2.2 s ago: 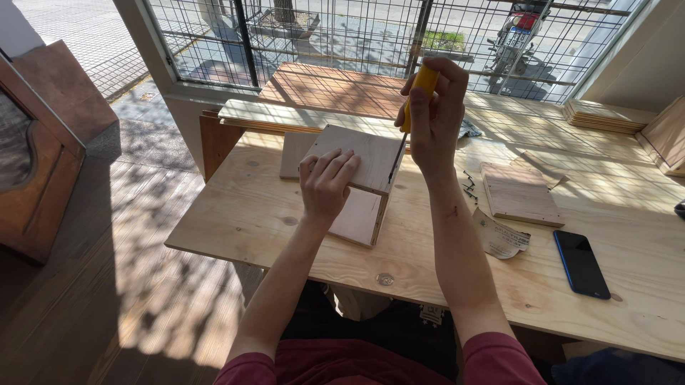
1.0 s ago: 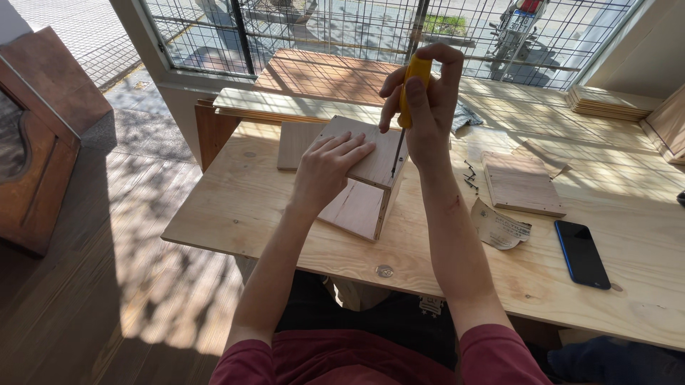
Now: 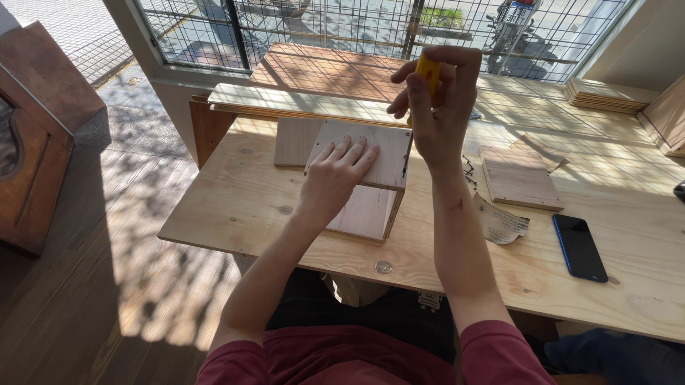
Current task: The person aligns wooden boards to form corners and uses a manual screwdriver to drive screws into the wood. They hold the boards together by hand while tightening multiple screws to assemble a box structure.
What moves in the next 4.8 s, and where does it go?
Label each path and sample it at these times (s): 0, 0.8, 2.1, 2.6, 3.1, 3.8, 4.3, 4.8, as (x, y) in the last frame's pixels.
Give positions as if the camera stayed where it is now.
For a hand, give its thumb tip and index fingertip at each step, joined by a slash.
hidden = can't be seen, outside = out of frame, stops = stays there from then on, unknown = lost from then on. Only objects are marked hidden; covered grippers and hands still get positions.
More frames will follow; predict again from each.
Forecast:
yellow-handled screwdriver: (420, 94) (435, 97) (425, 103) (421, 104) (424, 100) (427, 98) (422, 104) (430, 96)
right hand: (412, 72)/(429, 60) (457, 63)/(455, 57) (443, 65)/(444, 64) (443, 64)/(438, 63) (433, 62)/(439, 64) (445, 65)/(447, 61) (435, 75)/(439, 72) (447, 60)/(449, 53)

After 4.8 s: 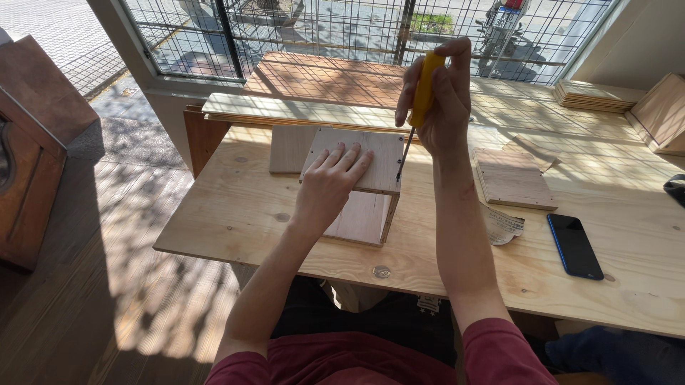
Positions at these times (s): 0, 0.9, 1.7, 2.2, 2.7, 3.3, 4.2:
right hand: (437, 66)/(438, 59) (411, 79)/(426, 74) (407, 71)/(417, 73) (412, 69)/(419, 64) stops

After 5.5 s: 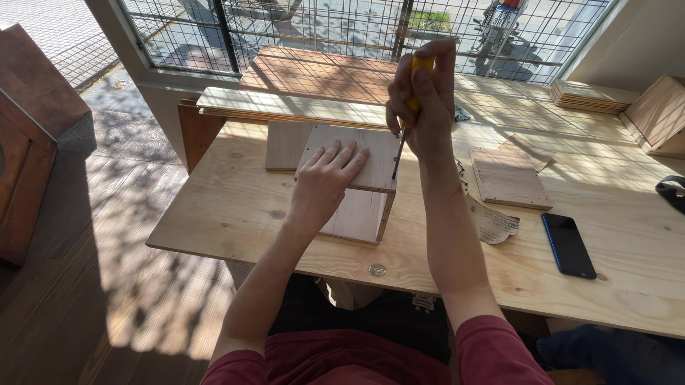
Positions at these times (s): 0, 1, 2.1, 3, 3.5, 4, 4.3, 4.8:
right hand: (417, 67)/(417, 62) (428, 74)/(422, 74) (414, 68)/(411, 70) (434, 60)/(425, 63) (421, 81)/(410, 79) (417, 63)/(406, 66) (422, 76)/(417, 78) (429, 66)/(416, 69)

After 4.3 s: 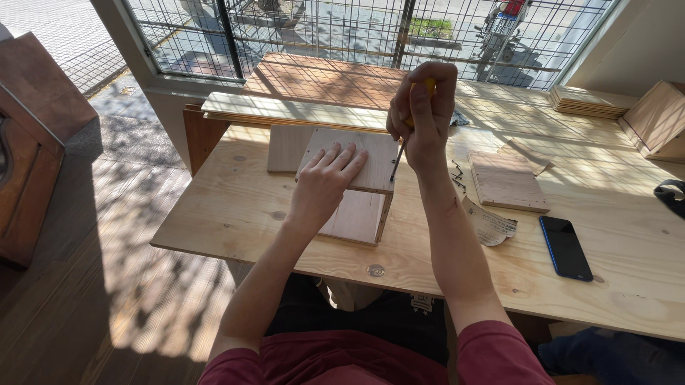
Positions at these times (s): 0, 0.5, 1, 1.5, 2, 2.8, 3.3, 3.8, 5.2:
yellow-handled screwdriver: (412, 117) (402, 109) (382, 115) (381, 111) (379, 116) (510, 132) (417, 196) (416, 209) (400, 199)
three-sided plywood box assembly: (352, 183) (351, 183) (351, 182) (350, 183) (349, 182) (356, 179) (350, 177) (365, 174) (364, 181)
left hand: (340, 171)/(362, 153) (343, 171)/(362, 153) (344, 171)/(362, 154) (344, 171)/(362, 154) (341, 169)/(361, 154) (319, 180)/(325, 160) (313, 175)/(309, 151) (328, 192)/(324, 158) (368, 225)/(367, 204)
right hand: (417, 84)/(413, 86) (424, 75)/(411, 78) (406, 75)/(394, 81) (396, 79)/(389, 77) (384, 97)/(378, 95) (555, 129)/(554, 112) (413, 209)/(414, 208) (409, 221)/(416, 208) (402, 217)/(414, 212)

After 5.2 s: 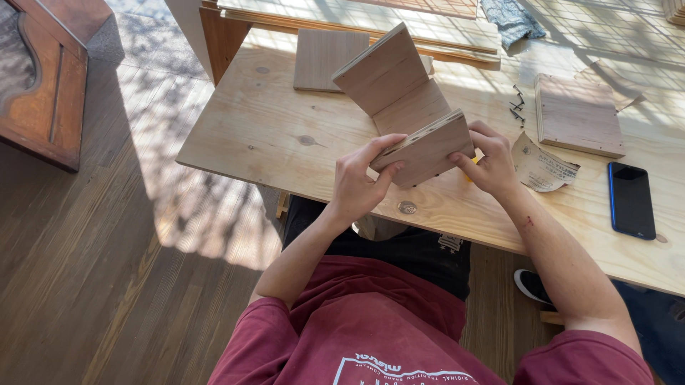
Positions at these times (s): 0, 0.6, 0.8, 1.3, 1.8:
three-sided plywood box assembly: (407, 110) (417, 125) (414, 125) (417, 125) (412, 128)
square plywood panel: (327, 59) (327, 59) (337, 62) (333, 55) (363, 62)
left hand: (402, 162)/(405, 137) (337, 81)/(346, 79) (336, 57)/(320, 42) (325, 58)/(299, 40) (369, 92)/(363, 85)
right hand: (442, 153)/(456, 148) (425, 181)/(435, 181) (428, 182)/(435, 180) (427, 184)/(434, 184) (474, 162)/(454, 173)

